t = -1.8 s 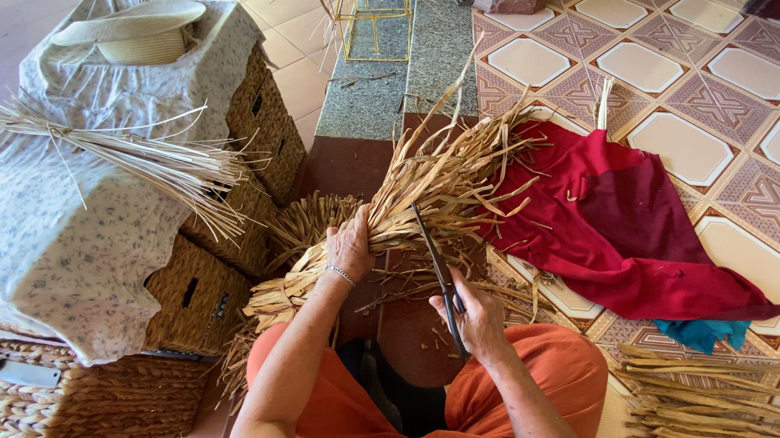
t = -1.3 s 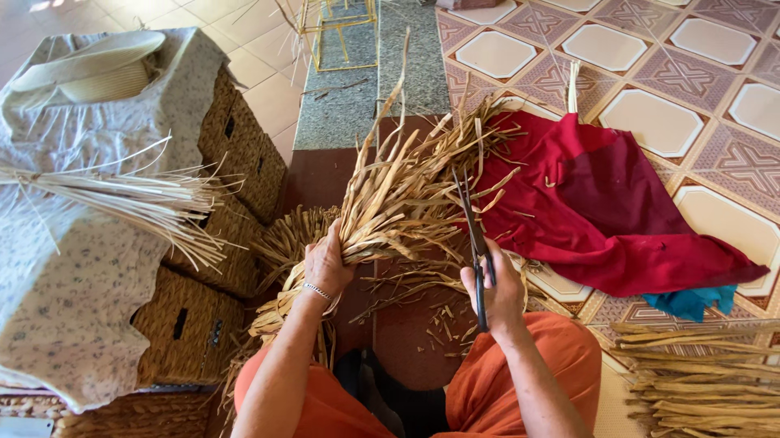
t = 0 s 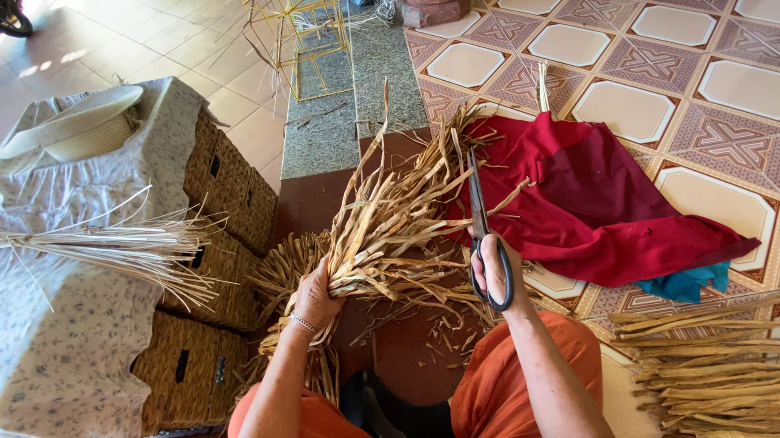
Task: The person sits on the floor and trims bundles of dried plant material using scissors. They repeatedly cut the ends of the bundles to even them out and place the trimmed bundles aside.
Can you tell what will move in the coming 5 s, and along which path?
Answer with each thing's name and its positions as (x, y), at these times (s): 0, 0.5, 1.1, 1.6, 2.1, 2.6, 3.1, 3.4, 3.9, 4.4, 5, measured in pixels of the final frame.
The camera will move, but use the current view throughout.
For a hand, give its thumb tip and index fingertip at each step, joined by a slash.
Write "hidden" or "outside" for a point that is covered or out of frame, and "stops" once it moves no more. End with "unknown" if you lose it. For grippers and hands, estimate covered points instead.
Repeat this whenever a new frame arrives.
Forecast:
large black-handled scissors: (481, 231) (480, 228) (481, 203) (501, 272) (488, 290) (481, 256) (480, 269) (449, 290) (437, 295) (436, 306) (446, 291)
long tied bundle of dried tan stalks: (351, 258) (353, 257) (355, 267) (337, 265) (328, 265) stops
left hand: (344, 293)/(330, 250) (347, 294)/(335, 249) (344, 297)/(342, 251) (350, 284)/(334, 250) (337, 292)/(331, 269) (333, 305)/(332, 284) stops
right hand: (489, 240)/(469, 236) (474, 246)/(480, 216) (474, 213)/(475, 198) (508, 298)/(489, 259) (501, 293)/(474, 283) (489, 261)/(467, 257) (477, 291)/(472, 260) (450, 316)/(452, 273) (439, 317)/(434, 285) (442, 320)/(426, 289) (465, 310)/(432, 282)

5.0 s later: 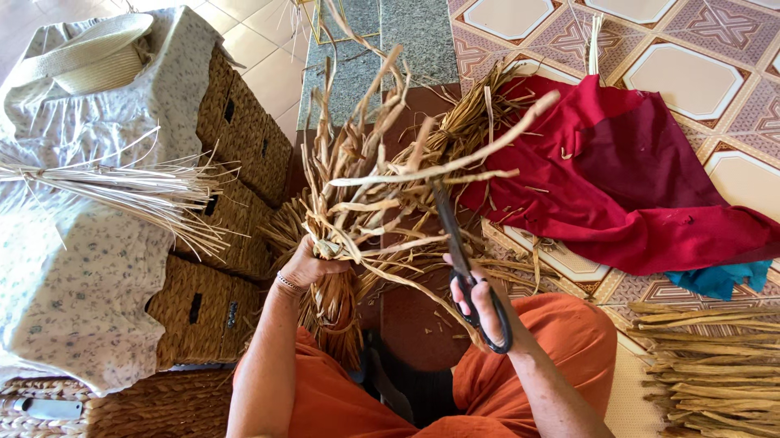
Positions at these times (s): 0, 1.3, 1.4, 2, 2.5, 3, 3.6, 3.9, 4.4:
large black-handled scissors: (463, 268) (462, 291) (460, 297) (462, 272) (481, 275) (502, 276) (460, 278) (450, 281) (458, 273)
long tied bundle of dried tan stalks: (339, 225) (319, 227) (319, 227) (319, 230) (320, 229) (320, 224) (336, 225) (342, 225) (346, 222)
left hand: (346, 268)/(348, 242) (337, 253)/(333, 231) (337, 255)/(333, 234) (336, 270)/(338, 244) (336, 271)/(339, 257) (337, 258)/(338, 232) (345, 258)/(344, 234) (351, 263)/(350, 234) (351, 256)/(349, 232)
right hand: (483, 290)/(449, 255) (476, 310)/(451, 285) (472, 317)/(445, 289) (498, 290)/(441, 260) (498, 289)/(460, 267) (503, 285)/(489, 260) (449, 296)/(458, 257) (436, 295)/(446, 256) (461, 289)/(449, 265)

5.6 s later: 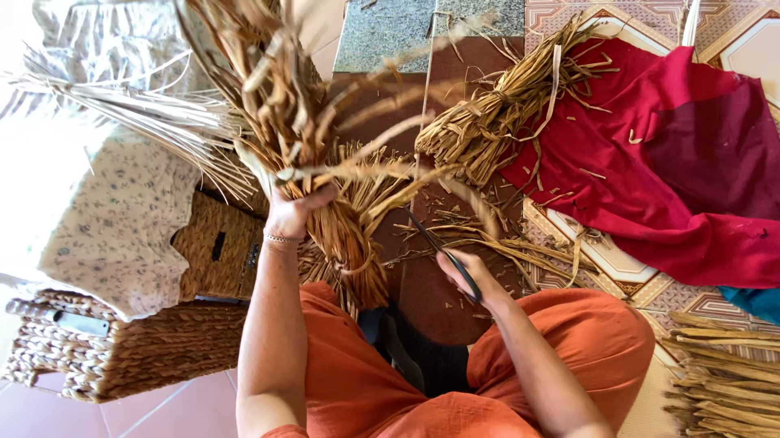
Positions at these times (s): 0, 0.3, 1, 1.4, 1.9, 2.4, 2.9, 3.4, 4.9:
large black-handled scissors: (446, 255) (431, 235) (398, 237) (458, 276) (454, 232) (461, 242) (471, 244) (498, 245) (548, 240)
long tied bundle of dried tan stalks: (305, 164) (325, 170) (354, 162) (323, 166) (333, 169) (331, 167) (325, 172) (310, 171) (367, 166)
left hand: (328, 189)/(320, 163) (341, 204)/(338, 178) (371, 187)/(364, 172) (345, 181)/(338, 167) (353, 199)/(349, 175) (353, 196)/(349, 174) (341, 205)/(339, 179) (333, 213)/(333, 189) (375, 196)/(372, 176)
right hand: (443, 254)/(439, 259) (415, 233)/(422, 219) (395, 255)/(420, 216) (438, 269)/(441, 248) (453, 245)/(453, 221) (467, 248)/(450, 243) (495, 246)/(452, 235) (515, 250)/(478, 237) (538, 278)/(535, 234)

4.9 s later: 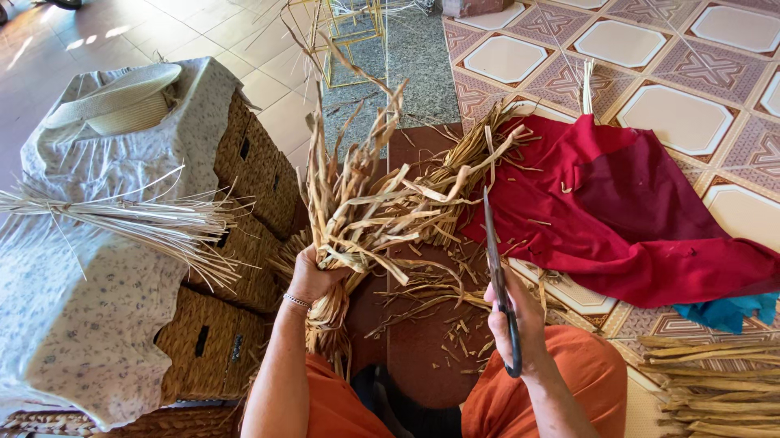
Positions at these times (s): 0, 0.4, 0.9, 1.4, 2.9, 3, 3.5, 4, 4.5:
large black-handled scissors: (498, 280) (507, 256) (526, 264) (485, 264) (494, 248) (491, 244) (498, 240) (459, 284) (467, 307)
long tied bundle of dried tan stalks: (341, 241) (362, 238) (363, 241) (368, 249) (372, 254) (374, 257) (377, 259) (376, 231) (367, 234)
left hand: (351, 267)/(347, 249) (363, 267)/(354, 244) (369, 263)/(356, 241) (370, 269)/(354, 236) (356, 257)/(363, 240) (360, 255)/(367, 240) (367, 263)/(371, 244) (379, 256)/(368, 239) (380, 262)/(376, 248)
right hand: (494, 313)/(490, 277) (496, 281)/(508, 247) (522, 283)/(520, 248) (503, 269)/(469, 258) (485, 273)/(506, 234) (484, 272)/(505, 232) (487, 256)/(491, 237) (475, 292)/(454, 286) (463, 314)/(454, 294)

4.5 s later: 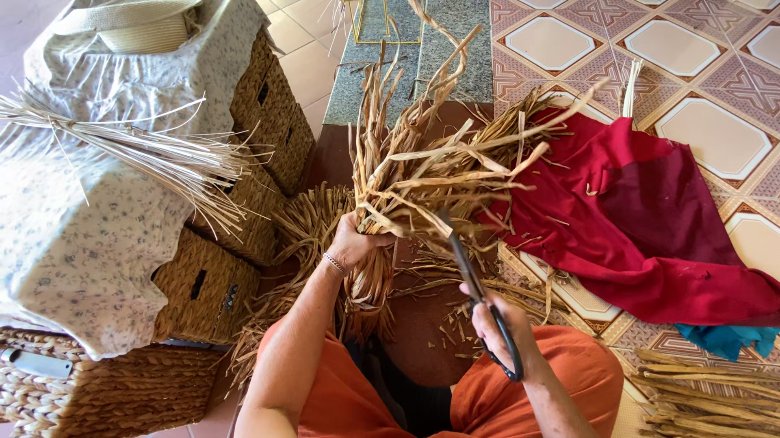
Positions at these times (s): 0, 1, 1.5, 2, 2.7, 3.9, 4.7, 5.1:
large black-handled scissors: (479, 298) (498, 257) (503, 248) (514, 254) (509, 237) (535, 283) (451, 289) (425, 270)
long tied bundle of dried tan stalks: (384, 207) (399, 215) (395, 215) (394, 213) (399, 213) (374, 202) (359, 194) (378, 185)
left hand: (393, 238)/(391, 223) (401, 251)/(399, 231) (402, 253)/(399, 229) (400, 244)/(392, 223) (397, 244)/(392, 215) (376, 224)/(358, 216) (349, 191)/(374, 207) (374, 194)/(385, 196)
right hand: (476, 305)/(466, 283) (474, 280)/(506, 235) (485, 270)/(519, 225) (495, 278)/(532, 233) (501, 257)/(528, 217) (513, 306)/(520, 269) (444, 306)/(449, 280) (420, 304)/(437, 259)

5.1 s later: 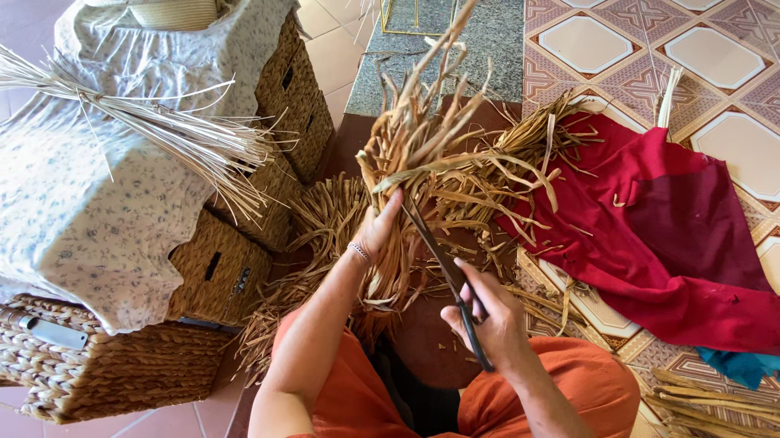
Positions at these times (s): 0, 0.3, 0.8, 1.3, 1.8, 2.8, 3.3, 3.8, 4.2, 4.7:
large black-handled scissors: (451, 277) (461, 254) (479, 246) (553, 285) (525, 302) (458, 312) (500, 308) (509, 321) (509, 321) hidden
long tied bundle of dried tan stalks: (402, 183) (421, 192) (430, 193) (401, 187) (364, 193) (355, 189) (346, 193) (369, 193) (494, 230) (522, 293)
left hand: (398, 192)/(408, 195) (420, 203)/(420, 220) (432, 211)/(418, 228) (393, 196)/(405, 214) (348, 188)/(371, 197) (343, 189)/(364, 193) (333, 177)/(346, 185) (383, 182)/(380, 187) (504, 270)/(470, 187) (454, 349)/(457, 290)
right hand: (442, 311)/(462, 266) (447, 278)/(476, 235) (458, 265)/(474, 233) (541, 287)/(535, 282) (515, 318)/(538, 300) (466, 321)/(448, 317) (491, 322)/(509, 312) (435, 336)/(461, 293) (459, 288)/(466, 267) (535, 306)/(519, 289)

